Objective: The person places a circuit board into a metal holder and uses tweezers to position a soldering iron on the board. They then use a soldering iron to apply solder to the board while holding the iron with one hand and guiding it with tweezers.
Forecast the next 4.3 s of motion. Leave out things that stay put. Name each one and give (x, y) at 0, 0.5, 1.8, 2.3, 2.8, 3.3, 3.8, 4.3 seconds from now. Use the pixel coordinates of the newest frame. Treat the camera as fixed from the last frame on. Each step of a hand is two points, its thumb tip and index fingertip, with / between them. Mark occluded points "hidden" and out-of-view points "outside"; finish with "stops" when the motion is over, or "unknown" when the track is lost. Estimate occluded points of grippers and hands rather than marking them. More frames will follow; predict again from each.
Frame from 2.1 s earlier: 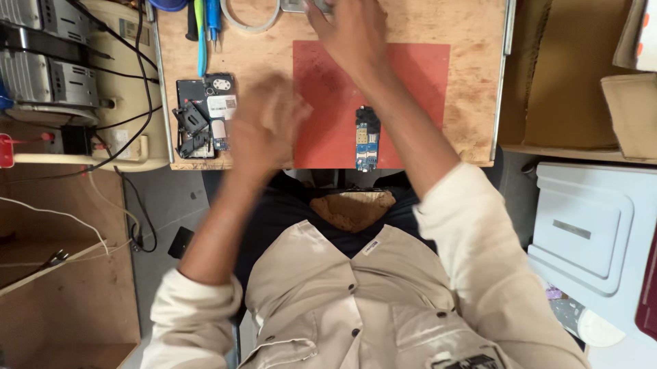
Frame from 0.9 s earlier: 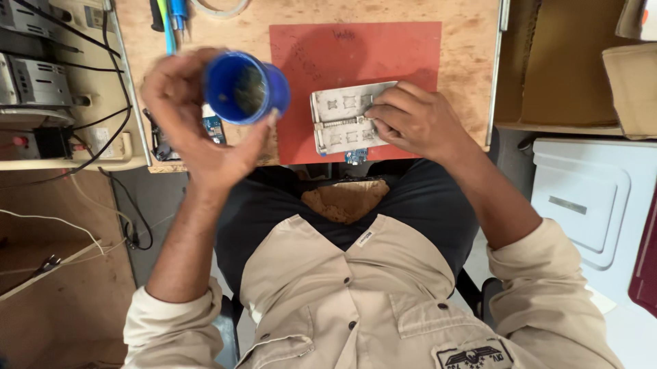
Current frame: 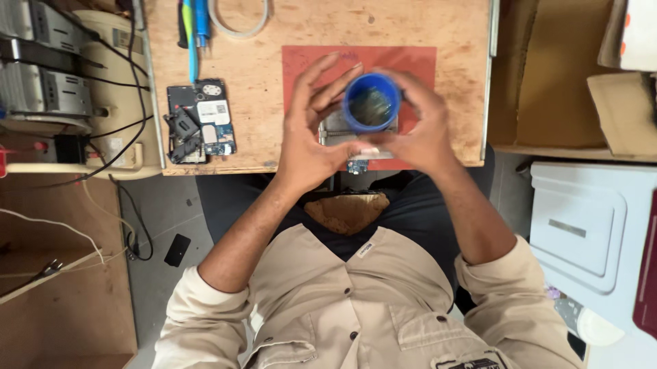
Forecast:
blue plastic cup: (371, 103) (425, 68) (424, 80) (425, 83) (425, 95) (434, 97) stops
steel tweezers: hidden hidden (219, 0) (196, 12) (263, 52) (363, 161) (420, 184) (384, 159)
left hand: (371, 150)/(329, 66) (289, 131)/(274, 103) (212, 8)/(208, 13) (195, 25)/(191, 23) (255, 76)/(254, 77) (358, 174)/(359, 173) (337, 183)/(330, 116) (345, 175)/(336, 103)
right hand: (361, 136)/(382, 70) (403, 93)/(433, 51) (403, 101)/(434, 59) (403, 102)/(434, 61) (405, 112)/(439, 68) (443, 127)/(488, 105) (391, 173)/(399, 164) (370, 148)/(367, 141)

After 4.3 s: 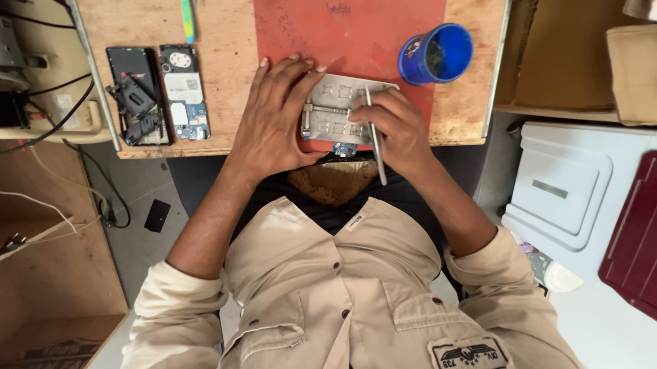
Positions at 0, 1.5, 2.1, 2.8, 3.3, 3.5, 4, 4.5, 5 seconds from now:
steel tweezers: (375, 136) (542, 49) (488, 32) (489, 127) (358, 199) (354, 196) (358, 187) stops
left hand: (331, 154)/(319, 69) (344, 161)/(340, 72) (347, 163)/(342, 72) (344, 160)/(335, 66) (335, 143)/(337, 73) (334, 138)/(336, 71) (333, 138)/(335, 73) (336, 143)/(335, 73) (340, 143)/(335, 71)
right hand: (359, 122)/(355, 115) (506, 47)/(514, 38) (466, 42)/(477, 35) (481, 125)/(491, 128) (356, 197)/(353, 196) (354, 192)/(351, 189) (362, 187)/(350, 176) stops

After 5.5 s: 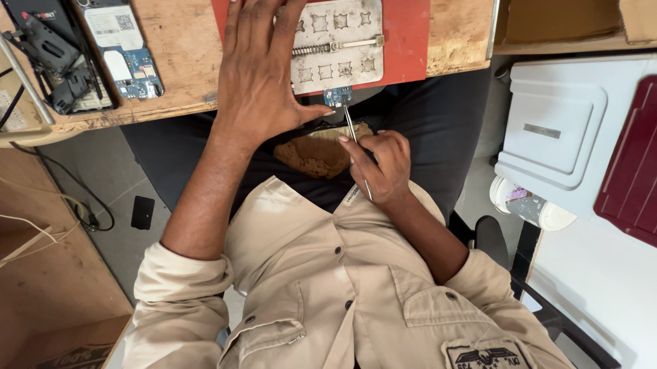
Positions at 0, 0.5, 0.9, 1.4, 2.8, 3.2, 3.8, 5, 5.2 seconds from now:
steel tweezers: (356, 147) (354, 142) (357, 143) (360, 145) hidden outside (398, 74) stops

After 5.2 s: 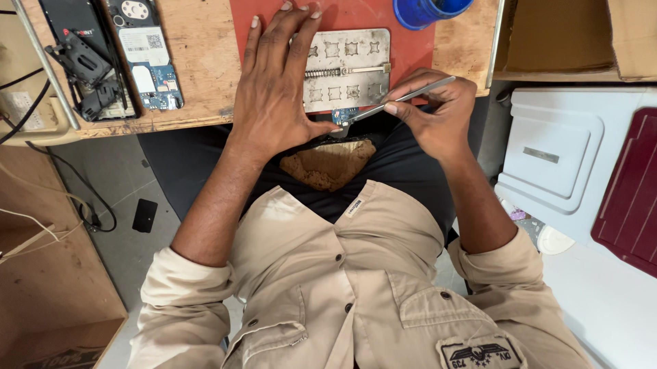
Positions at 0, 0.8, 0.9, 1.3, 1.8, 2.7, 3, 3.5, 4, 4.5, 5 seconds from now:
blue plastic cup: (430, 11) (430, 11) (430, 11) (430, 11) (430, 11) outside hidden hidden hidden hidden outside
steel tweezers: (402, 99) (521, 70) (528, 72) (507, 42) (501, 34) (471, 66) (463, 75) (418, 121) (426, 104) (431, 114) (432, 113)
left hand: (342, 131)/(313, 18) (341, 146)/(345, 130) (341, 144)/(338, 131) (333, 131)/(301, 43) (331, 128)/(292, 23) (312, 120)/(296, 23) (315, 109)/(281, 18) (317, 105)/(280, 20) (318, 105)/(280, 19) (317, 105)/(278, 19) (303, 119)/(271, 13)
right hand: (384, 104)/(390, 96) (507, 65)/(517, 66) (517, 64)/(525, 67) (515, 62)/(525, 50) (517, 57)/(516, 52) outside (471, 93)/(465, 85) (426, 131)/(410, 131) (431, 128)/(431, 102) (439, 127)/(428, 116) (435, 127)/(421, 122)

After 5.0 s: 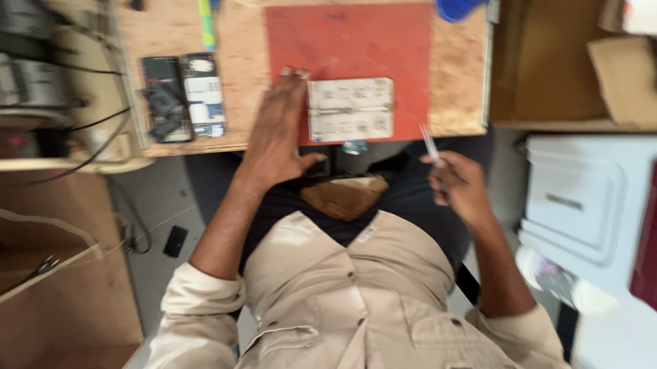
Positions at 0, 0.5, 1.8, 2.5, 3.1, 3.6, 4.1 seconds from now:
steel tweezers: (433, 152) (428, 89) (420, 69) (446, 73) (450, 65) (448, 150) (389, 184)
hot air soldering handpiece: hidden hidden hidden hidden (222, 200) (339, 164) (349, 156)
right hand: (437, 163)/(424, 159) (436, 105)/(430, 93) (411, 77)/(408, 58) (442, 72)/(433, 62) (446, 74)/(437, 64) (456, 149)/(437, 147) (391, 186)/(382, 177)

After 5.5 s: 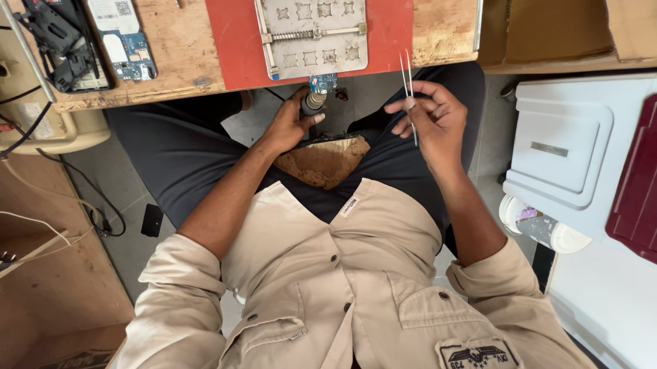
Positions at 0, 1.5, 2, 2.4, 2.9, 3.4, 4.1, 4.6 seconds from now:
steel tweezers: (410, 98) (359, 126) (330, 141) (325, 140) (329, 139) (329, 161) (318, 167) (324, 159)
right hand: (410, 99)/(407, 86) (357, 135)/(351, 128) (329, 153)/(321, 141) (324, 148)/(318, 135) (328, 150)/(322, 138) (327, 169)/(321, 162) (320, 175)/(314, 168) (326, 167)/(319, 161)

